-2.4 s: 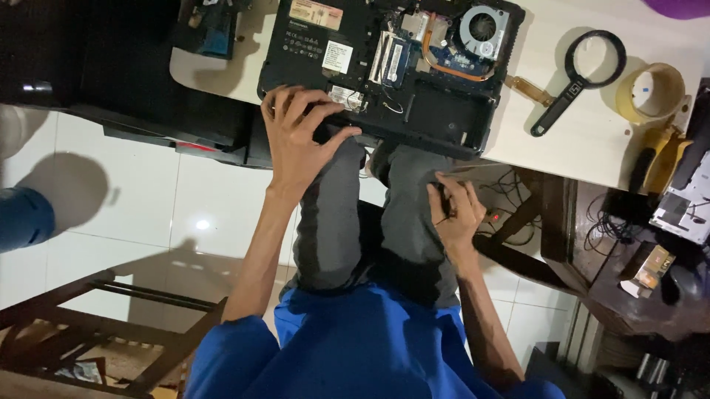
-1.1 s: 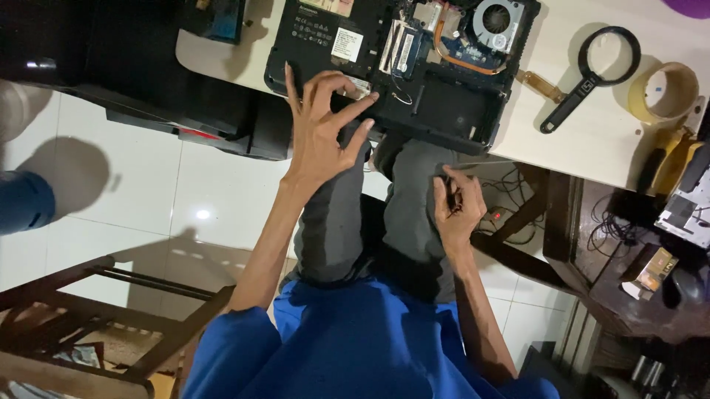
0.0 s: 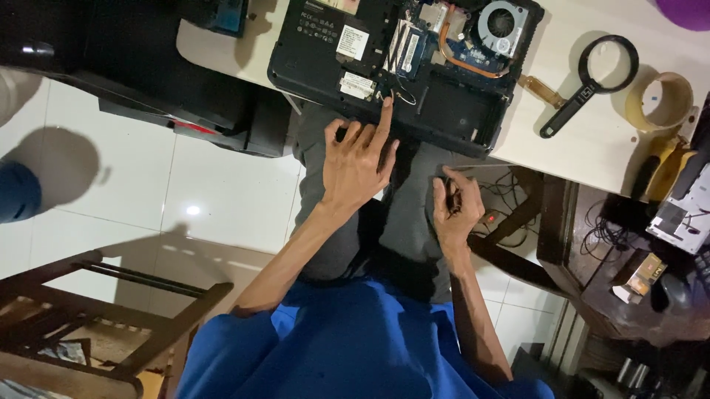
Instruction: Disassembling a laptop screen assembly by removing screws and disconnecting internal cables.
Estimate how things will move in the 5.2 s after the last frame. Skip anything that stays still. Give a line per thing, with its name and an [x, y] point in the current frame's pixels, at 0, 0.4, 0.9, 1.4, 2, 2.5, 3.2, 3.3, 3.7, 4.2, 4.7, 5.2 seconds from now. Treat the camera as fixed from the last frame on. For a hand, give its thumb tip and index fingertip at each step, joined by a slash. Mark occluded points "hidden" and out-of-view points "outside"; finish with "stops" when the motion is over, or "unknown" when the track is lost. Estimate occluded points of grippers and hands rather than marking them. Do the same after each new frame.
screwdriver bit with orange collar: [454, 197] [453, 199] [430, 160] [398, 105] [395, 84] [395, 77] hidden hidden hidden hidden hidden hidden
left hand: [394, 139]/[392, 102] [393, 141]/[392, 104] [392, 141]/[389, 104] [390, 140]/[385, 107] [389, 142]/[382, 103] [360, 125]/[363, 105] [312, 100]/[325, 93] [313, 101]/[323, 92] [335, 103]/[338, 95] [372, 102]/[362, 92] [369, 97]/[363, 90] [359, 97]/[354, 99]
right hand: [439, 178]/[445, 171] [439, 179]/[445, 172] [449, 174]/[453, 169] [403, 110]/[399, 101] [393, 85]/[398, 61] [404, 71]/[396, 47] [383, 91]/[381, 88] [383, 91]/[384, 91] [381, 91]/[385, 91] [382, 80]/[391, 96] [370, 85]/[364, 57] [358, 78]/[378, 72]

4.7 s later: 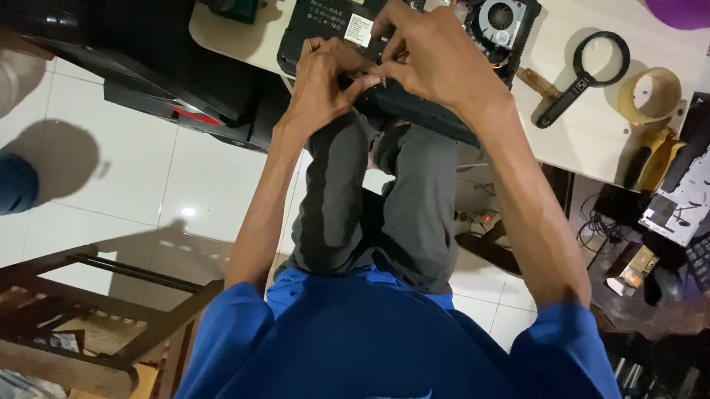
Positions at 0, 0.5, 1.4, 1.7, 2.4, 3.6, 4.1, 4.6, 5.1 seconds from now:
screwdriver bit with orange collar: hidden hidden [390, 29] [394, 54] [376, 59] [385, 63] hidden hidden hidden
left hand: [380, 77]/[374, 71] [369, 78]/[364, 80] [361, 77]/[375, 70] [356, 69]/[374, 63] [347, 58]/[359, 62] [377, 89]/[375, 82] [378, 89]/[373, 78] [372, 79]/[360, 82] [377, 71]/[362, 89]
right hand: [382, 64]/[378, 35] [370, 56]/[390, 51] [383, 33]/[393, 12] [397, 32]/outside [379, 61]/[385, 68] [383, 60]/[386, 61] [373, 68]/[382, 66] [368, 66]/[377, 66] [376, 68]/[380, 77]

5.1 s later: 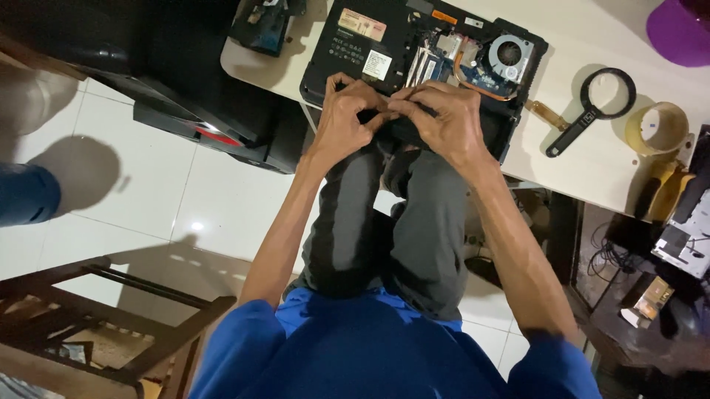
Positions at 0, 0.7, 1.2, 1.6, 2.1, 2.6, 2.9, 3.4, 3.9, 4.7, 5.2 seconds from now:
amber screwdriver handle: [548, 115] [548, 115] [551, 113] [553, 112] [485, 42] [425, 52] [414, 63] [409, 83] [401, 80] [405, 83] [407, 81]
left hand: [392, 103]/[377, 119] [383, 107]/[376, 119] [395, 112]/[388, 113] [398, 113]/[392, 115] [394, 114]/[387, 112] [395, 114]/[384, 112] [395, 114]/[387, 109] [394, 112]/[390, 111] [396, 111]/[389, 114] [386, 107]/[391, 109] [376, 109]/[381, 110]
right hand: [391, 101]/[395, 109] [395, 97]/[401, 103] [504, 91]/[496, 83] [553, 112]/[554, 106] [471, 65]/[499, 14] [421, 64]/[432, 19] [406, 76]/[410, 36] [393, 89]/[397, 67] [400, 92]/[394, 70] [398, 91]/[393, 62] [411, 82]/[401, 61]

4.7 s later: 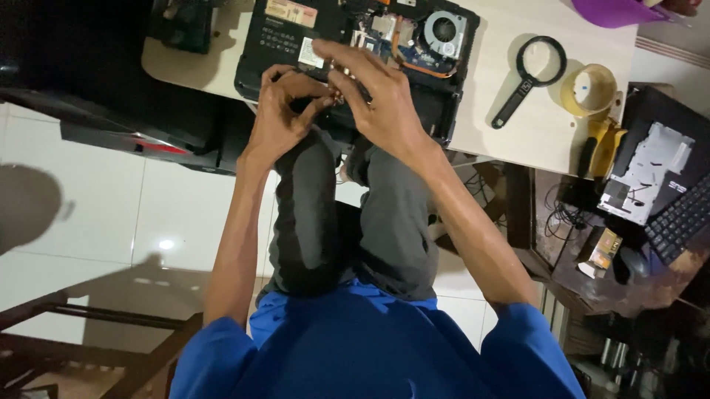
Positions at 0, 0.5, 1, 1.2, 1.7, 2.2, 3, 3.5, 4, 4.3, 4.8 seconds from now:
amber screwdriver handle: [338, 69] [339, 68] [324, 74] [317, 81] [339, 65] [348, 64] [350, 61] [352, 69] [352, 72] [356, 70] [362, 68]
left hand: [328, 97]/[334, 98] [318, 100]/[325, 100] [324, 100]/[330, 107] [327, 101]/[328, 108] [336, 101]/[333, 105] [332, 97]/[338, 100] [316, 103]/[336, 101] [315, 104]/[335, 104] [312, 105]/[335, 100] [311, 104]/[332, 102] [319, 100]/[334, 95]
right hand: [335, 78]/[323, 48] [344, 67]/[330, 46] [337, 70]/[320, 50] [325, 79]/[318, 60] [333, 70]/[325, 51] [341, 68]/[329, 40] [348, 71]/[339, 38] [347, 76]/[335, 47] [342, 82]/[347, 49] [352, 79]/[355, 42] [357, 75]/[361, 40]

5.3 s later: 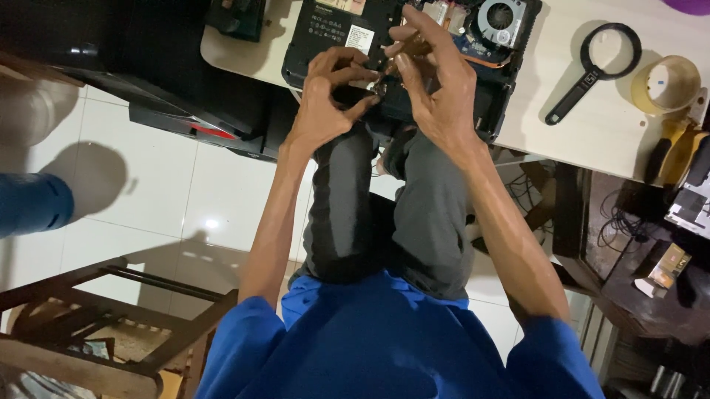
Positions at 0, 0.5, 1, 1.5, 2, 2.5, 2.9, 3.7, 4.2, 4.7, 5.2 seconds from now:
amber screwdriver handle: [408, 49] [421, 47] [463, 114] [500, 117] [531, 119] [556, 121] [553, 122] [552, 122] [554, 118] [471, 103] [386, 88]
screwdriver bit with orange collar: [385, 73] [413, 82] [438, 90] hidden hidden hidden [606, 153] [607, 154] [541, 125] [465, 91] [471, 76]
left hand: [377, 99]/[377, 79] [373, 82]/[370, 82] [435, 87]/[433, 98] [483, 121]/[486, 127] [366, 86]/[366, 78] [375, 80]/[365, 73] [381, 86]/[364, 74] [378, 74]/[369, 77] [388, 83]/[377, 73] [363, 98]/[346, 51] [353, 98]/[340, 50]
right hand: [402, 62]/[412, 24] [415, 57]/[431, 17] [436, 99]/[438, 79] [546, 108]/[548, 106] [707, 84]/[705, 80] [550, 98]/[548, 94] [549, 103]/[551, 97] [551, 102]/[550, 101] [545, 105]/[547, 96] [370, 96]/[364, 80] [370, 92]/[371, 69]

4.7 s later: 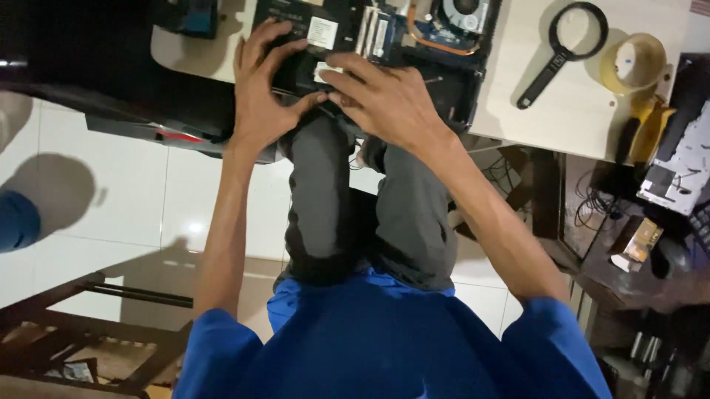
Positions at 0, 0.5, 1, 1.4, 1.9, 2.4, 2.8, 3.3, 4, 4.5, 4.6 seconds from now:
black laptop with open underside: [371, 35] [371, 35] [371, 35] [371, 35] [371, 35] [371, 35] [371, 35] [371, 35] [372, 35] [388, 44] [392, 46]
small wireless card with white label: [327, 73] [327, 73] [330, 76] [340, 76] [414, 27] [577, 58] [612, 51] [630, 56] [621, 57] stops
amber screwdriver handle: [441, 92] [352, 81] hidden hidden hidden hidden [624, 72] [637, 80] [492, 118] [521, 118] [524, 122]
screwdriver bit with orange collar: [433, 80] [438, 63] hidden hidden hidden hidden hidden hidden hidden hidden hidden
left hand: [328, 93]/[307, 44] [319, 93]/[300, 43] [319, 97]/[299, 46] [326, 98]/[301, 46] [319, 99]/[298, 55] [283, 72]/[263, 41] [296, 48]/[260, 11] [297, 12]/[259, 1] [296, 4]/outside [302, 26]/[278, 6] [302, 29]/[270, 1]
right hand: [336, 91]/[327, 74] [336, 85]/[336, 61] [344, 80]/[341, 55] [353, 86]/[347, 55] [434, 45]/[431, 16] [570, 65]/[599, 51] [610, 69]/[631, 55] [630, 79]/[639, 69] [464, 107]/[476, 113] [482, 112]/[495, 109] [486, 114]/[501, 108]

